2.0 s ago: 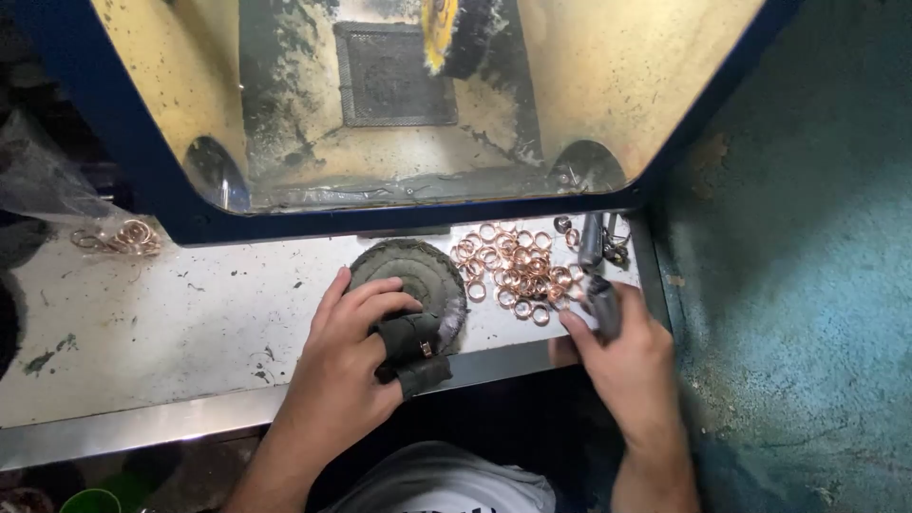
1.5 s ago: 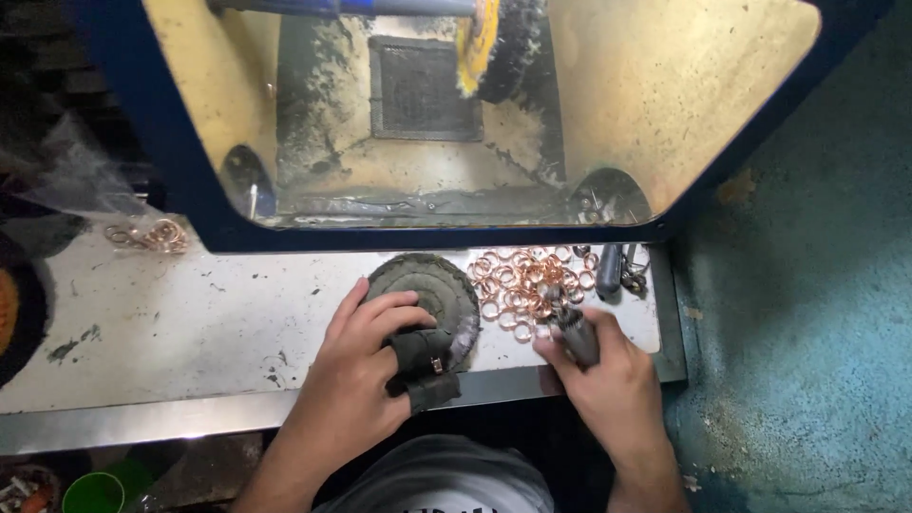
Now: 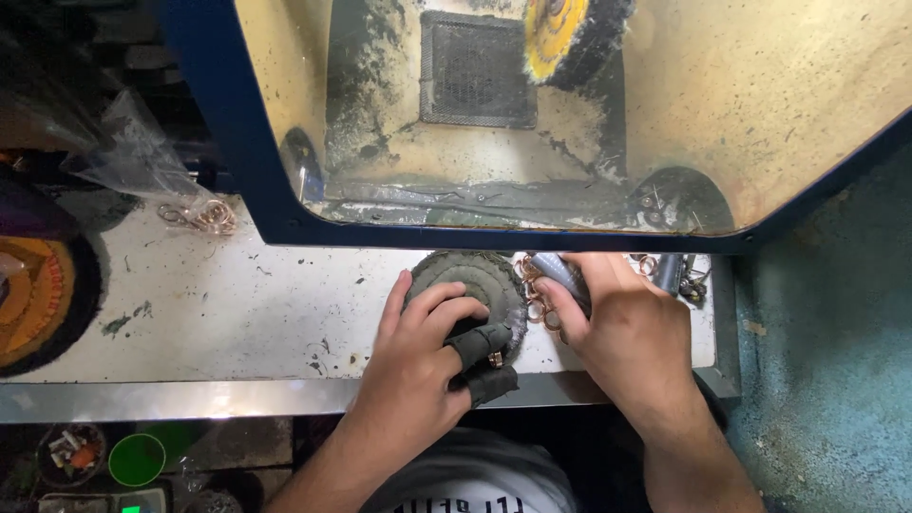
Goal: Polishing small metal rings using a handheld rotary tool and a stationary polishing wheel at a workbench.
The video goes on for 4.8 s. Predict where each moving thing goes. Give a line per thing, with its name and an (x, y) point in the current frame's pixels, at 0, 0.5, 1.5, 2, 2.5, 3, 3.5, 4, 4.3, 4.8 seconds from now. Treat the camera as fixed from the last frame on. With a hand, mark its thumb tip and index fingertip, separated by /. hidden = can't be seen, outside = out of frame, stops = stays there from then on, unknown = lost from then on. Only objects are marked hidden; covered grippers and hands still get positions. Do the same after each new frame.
handheld rotary tool: (561, 276) (568, 314) (582, 366) (553, 361) stops
left hand: (492, 372)/(479, 356) (495, 369)/(472, 362) (468, 373)/(470, 362) (463, 375)/(469, 366) (459, 377)/(462, 370) stops
right hand: (545, 284)/(566, 263) (524, 363)/(577, 288) (561, 368)/(588, 343) (523, 365)/(544, 339) stops

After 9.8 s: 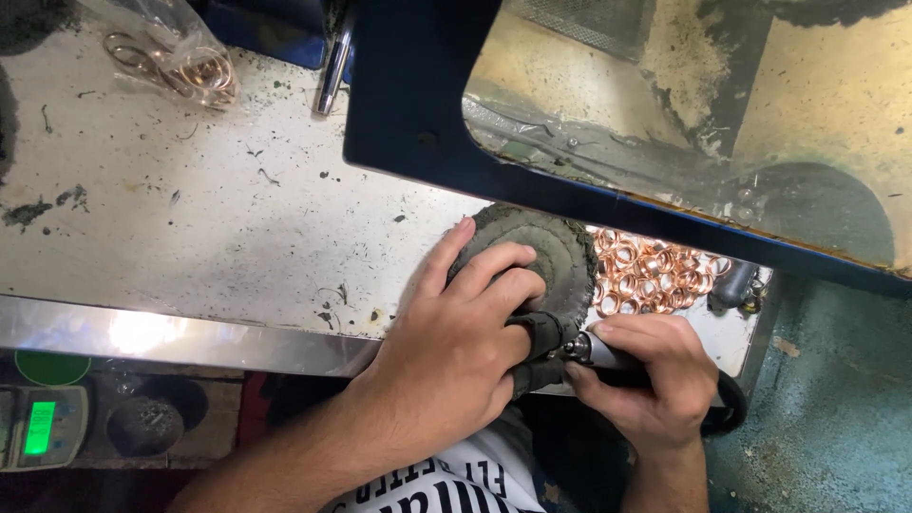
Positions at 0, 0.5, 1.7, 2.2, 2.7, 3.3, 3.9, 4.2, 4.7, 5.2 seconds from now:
handheld rotary tool: (611, 356) (612, 358) (681, 354) (671, 351) (678, 353) (726, 373) (691, 338) (704, 347) (685, 355) (622, 312)
copper-colored ring: (551, 353) (554, 353) (556, 348) (419, 259) (428, 244) (406, 238) stops
copper-colored ring: hidden hidden hidden hidden hidden hidden hidden (641, 317) (639, 338) (562, 335)
left hand: (504, 361)/(514, 359) (503, 365)/(511, 360) (512, 370)/(504, 357) (375, 289)/(359, 276) (411, 335)/(415, 265) (358, 297)/(317, 233) (380, 309)/(370, 257) (383, 321)/(355, 265) (412, 333)/(383, 272) (550, 378)/(557, 309)
right hand: (570, 358)/(604, 332) (572, 364)/(606, 336) (641, 350)/(698, 336) (634, 338)/(690, 329) (642, 347)/(696, 333) (681, 370)/(743, 345) (642, 319)/(692, 312) (649, 328)/(695, 323) (655, 339)/(665, 333) (566, 327)/(614, 280)

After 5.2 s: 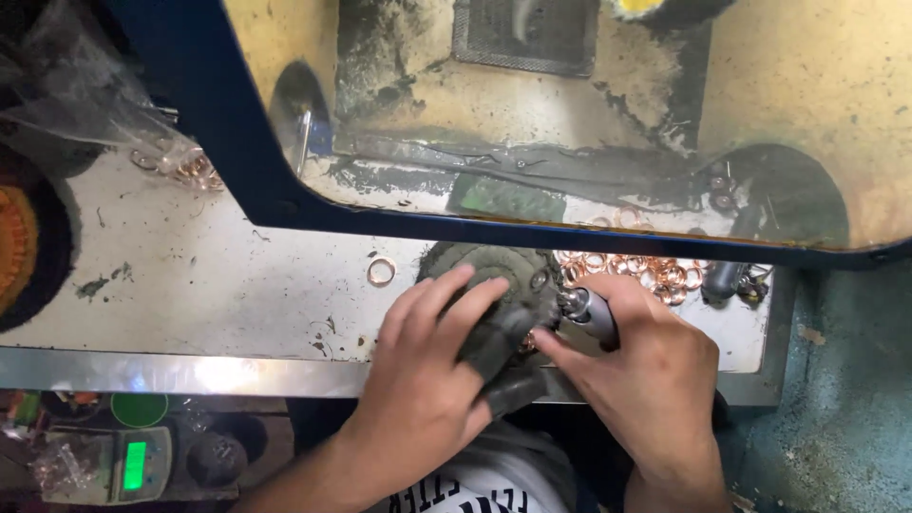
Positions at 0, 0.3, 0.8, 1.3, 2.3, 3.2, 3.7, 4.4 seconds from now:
handheld rotary tool: (591, 315) (642, 314) (610, 313) (611, 308) (614, 262) (615, 350) (581, 351) (586, 351)
left hand: (516, 383)/(510, 318) (503, 370)/(494, 351) (521, 360)/(505, 335) (523, 362)/(522, 325) (517, 365)/(527, 335) (475, 380)/(481, 361) (480, 373)/(481, 361) (482, 369)/(482, 365)
right hand: (540, 334)/(581, 285) (579, 323)/(626, 283) (536, 341)/(593, 281) (549, 340)/(617, 276) (585, 253)/(614, 231) (584, 353)/(625, 327) (545, 360)/(574, 323) (549, 358)/(574, 325)

